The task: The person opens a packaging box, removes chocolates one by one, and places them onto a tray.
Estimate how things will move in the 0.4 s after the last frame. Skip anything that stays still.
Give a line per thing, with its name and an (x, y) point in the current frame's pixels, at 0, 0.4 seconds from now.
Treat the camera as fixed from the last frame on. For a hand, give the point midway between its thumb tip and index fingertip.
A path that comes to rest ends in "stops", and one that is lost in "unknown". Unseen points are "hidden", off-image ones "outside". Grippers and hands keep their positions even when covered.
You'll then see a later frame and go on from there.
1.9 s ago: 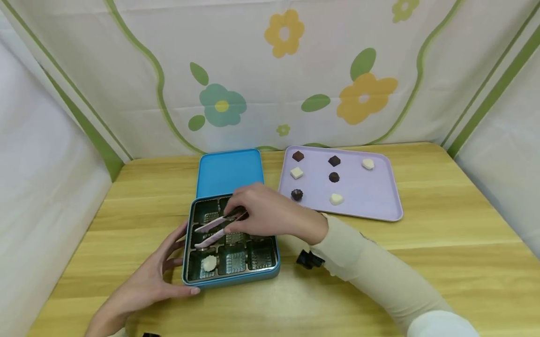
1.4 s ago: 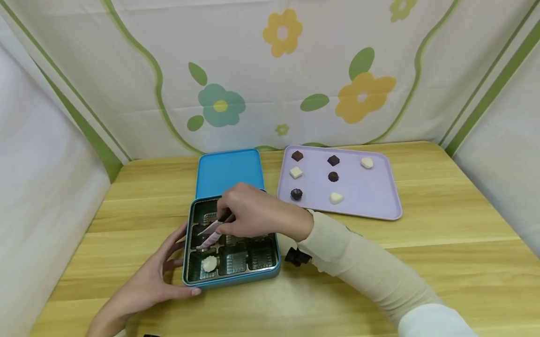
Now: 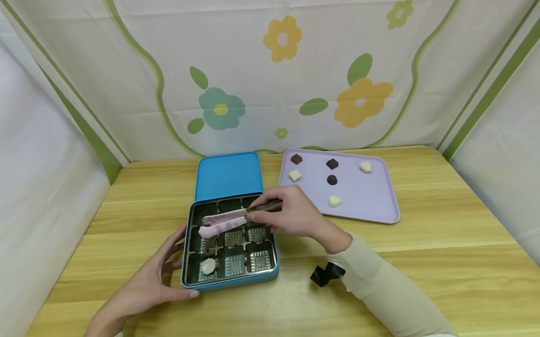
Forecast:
pink-tipped metal tongs: (240, 216) (253, 212)
right hand: (248, 216) (265, 213)

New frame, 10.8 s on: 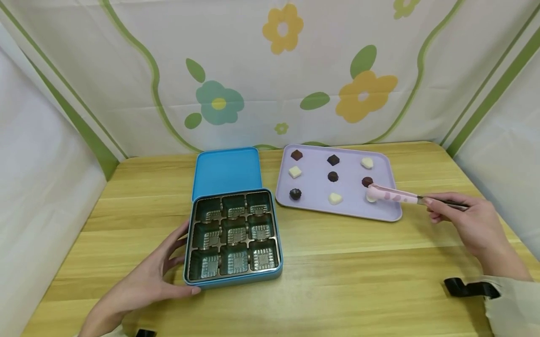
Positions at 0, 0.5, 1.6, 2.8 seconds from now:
pink-tipped metal tongs: (418, 199) (428, 201) (428, 205) (355, 239)
round fluted white chocolate: (371, 198) (383, 204) (372, 204) (372, 204)
right hand: (430, 201) (443, 202) (440, 207) (361, 244)

